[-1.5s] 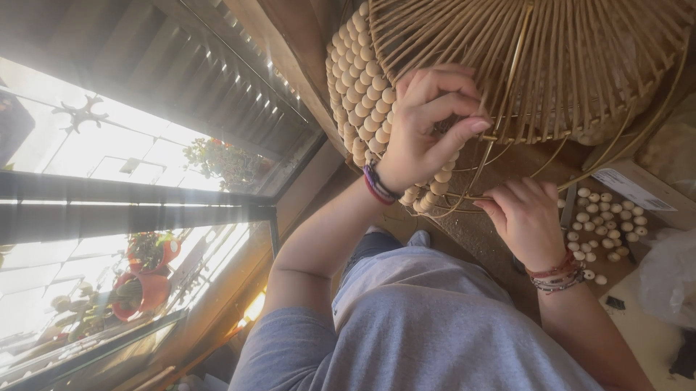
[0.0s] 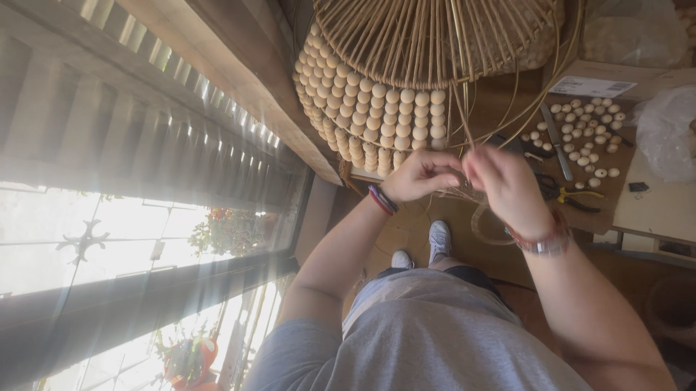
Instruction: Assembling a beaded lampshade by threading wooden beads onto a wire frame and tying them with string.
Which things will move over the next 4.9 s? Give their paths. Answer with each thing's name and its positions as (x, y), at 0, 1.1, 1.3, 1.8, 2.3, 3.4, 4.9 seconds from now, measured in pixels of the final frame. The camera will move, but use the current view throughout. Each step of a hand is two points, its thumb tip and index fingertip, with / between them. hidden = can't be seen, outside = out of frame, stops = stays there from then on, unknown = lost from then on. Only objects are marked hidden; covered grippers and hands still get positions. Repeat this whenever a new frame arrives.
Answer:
tan twine string: (468, 147) (454, 194) (457, 199) (461, 191) (466, 189) (461, 194) (462, 199)
left hand: (470, 185)/(478, 178) (456, 180)/(444, 192) (451, 179)/(460, 182) (457, 181)/(455, 188) (454, 181)/(471, 180) (455, 178)/(451, 194) (450, 163)/(476, 170)
right hand: (473, 162)/(463, 182) (500, 220)/(507, 220) (480, 147)/(457, 150) (475, 154)/(462, 155) (478, 161)/(456, 167) (476, 186)/(450, 171) (491, 228)/(494, 243)

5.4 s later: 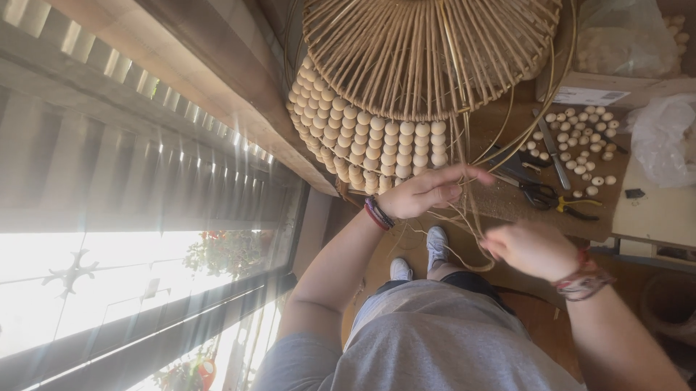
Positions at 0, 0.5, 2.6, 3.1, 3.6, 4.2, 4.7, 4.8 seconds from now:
tan twine string: (472, 217) (472, 224) (459, 137) (463, 154) (463, 146) (467, 139) (473, 128) (471, 113)
left hand: (462, 192)/(482, 185) (471, 208)/(487, 202) (449, 172)/(452, 131) (449, 103)/(448, 83) (450, 99)/(445, 76) (470, 73)/(447, 75) (467, 74)/(460, 73) (466, 73)/(461, 72)
right hand: (487, 241)/(499, 255) (493, 253)/(499, 264) (453, 101)/(436, 83) (458, 98)/(451, 77) (461, 103)/(451, 86) (451, 98)/(434, 75) (473, 127)/(472, 114) (462, 145)/(461, 118)

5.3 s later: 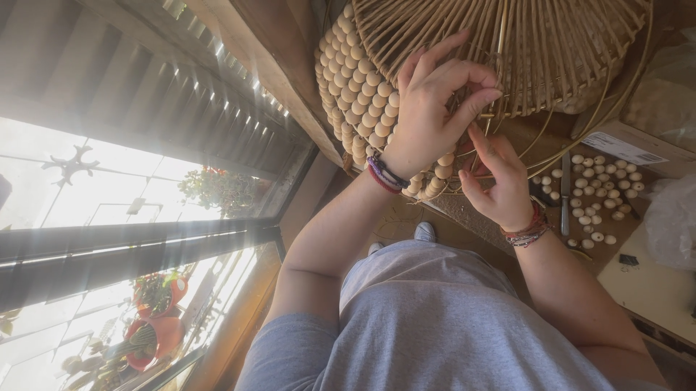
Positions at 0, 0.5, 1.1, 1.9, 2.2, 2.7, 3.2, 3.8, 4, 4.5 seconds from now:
tan twine string: (486, 128) (493, 122) (493, 171) (480, 181) (494, 186) (500, 168) (500, 155) (507, 152) (503, 166) (483, 193)
left hand: (497, 91)/(491, 92) (500, 107)/(491, 110) (489, 259)/(481, 252) (471, 208)/(457, 191) (466, 192)/(478, 189) (464, 186)/(477, 194) (461, 185)/(474, 195) (453, 183)/(473, 195) (457, 183)/(474, 194) (461, 171)/(479, 185)
right hand: (463, 169)/(471, 127) (470, 176)/(475, 133) (484, 181)/(506, 180) (477, 176)/(496, 173) (478, 178)/(495, 174) (525, 164)/(501, 156) (513, 144)/(512, 157) (524, 146)/(513, 166) (519, 162)/(507, 178) (494, 244)/(500, 261)

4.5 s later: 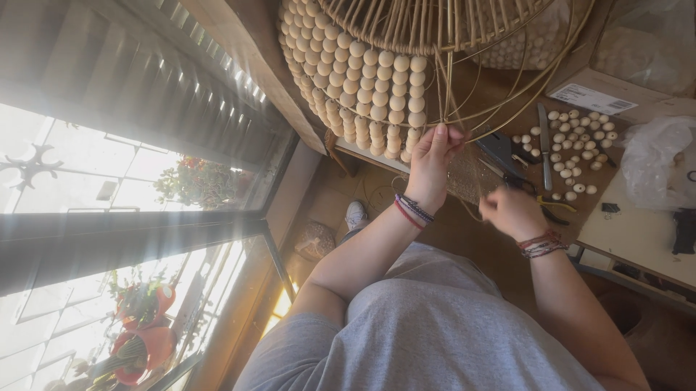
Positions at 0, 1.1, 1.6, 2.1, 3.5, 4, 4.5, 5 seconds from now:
tan twine string: (465, 147) (474, 95) (465, 173) (505, 161) (460, 132) (479, 124) (486, 147) (456, 173)
left hand: (441, 123)/(461, 135) (441, 148)/(433, 147) (444, 148)/(434, 149) (445, 152)/(437, 149) (442, 149)/(432, 151) stops
right hand: (481, 199)/(489, 215) (458, 94)/(472, 123) (454, 226)/(464, 228) (507, 130)/(519, 103) (471, 124)/(463, 104) (463, 160)/(478, 120) (474, 197)/(464, 191) (458, 223)/(467, 223)

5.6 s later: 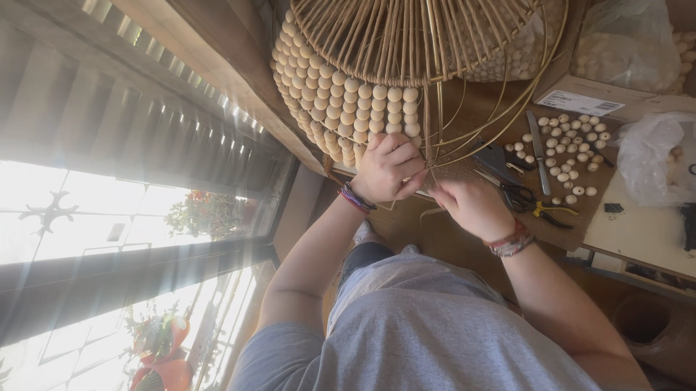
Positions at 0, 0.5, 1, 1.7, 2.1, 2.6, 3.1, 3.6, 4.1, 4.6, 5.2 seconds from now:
tan twine string: (433, 174) (439, 150) (436, 159) (435, 179) (449, 129) (448, 128) (432, 146) (483, 142) (471, 132) (444, 125) (431, 127)
left hand: (427, 169)/(416, 171) (428, 167)/(416, 171) (429, 167)/(418, 169) (427, 169)/(417, 171) (430, 168)/(417, 172) (430, 168)/(417, 171) (428, 168)/(416, 172) (427, 170)/(417, 172) (428, 170)/(421, 167) (441, 174)/(434, 174) (414, 173)/(422, 186)
right hand: (433, 196)/(445, 206) (456, 133)/(433, 125) (450, 189)/(447, 198) (450, 210)/(458, 219) (447, 139)/(438, 143) (453, 117)/(442, 109) (438, 149)/(428, 127) (465, 178)/(451, 182) (474, 144)/(461, 137) (438, 125)/(464, 140) (424, 113)/(440, 141)

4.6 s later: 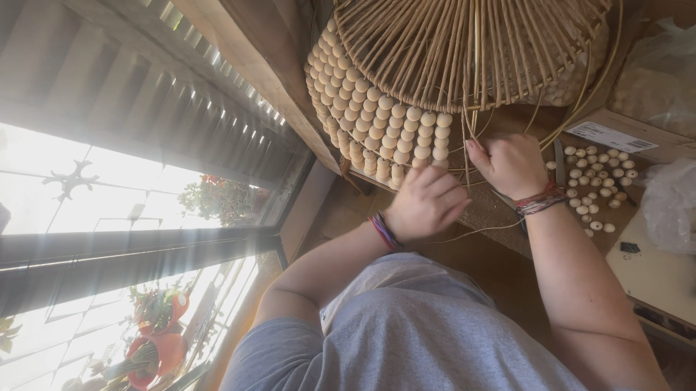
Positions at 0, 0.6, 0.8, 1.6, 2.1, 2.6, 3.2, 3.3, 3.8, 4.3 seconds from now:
tan twine string: (474, 147) (460, 145) (458, 144) (461, 146) (467, 147) (460, 154) (470, 155) (470, 156) (463, 153) (472, 157)
left hand: (467, 198)/(459, 196) (436, 189)/(442, 202) (432, 190)/(431, 196) (440, 189)/(431, 184) (448, 190)/(432, 182) (448, 188)/(431, 178) (441, 193)/(429, 169) (440, 194)/(431, 174) (438, 204)/(442, 215) (439, 197)/(439, 206)
right hand: (469, 146)/(493, 163) (456, 132)/(468, 161) (457, 132)/(467, 162) (462, 135)/(473, 160) (464, 115)/(475, 121) (466, 97)/(458, 124) (491, 97)/(471, 120) (490, 96)/(473, 119) (493, 86)/(477, 107) (466, 108)/(479, 130)

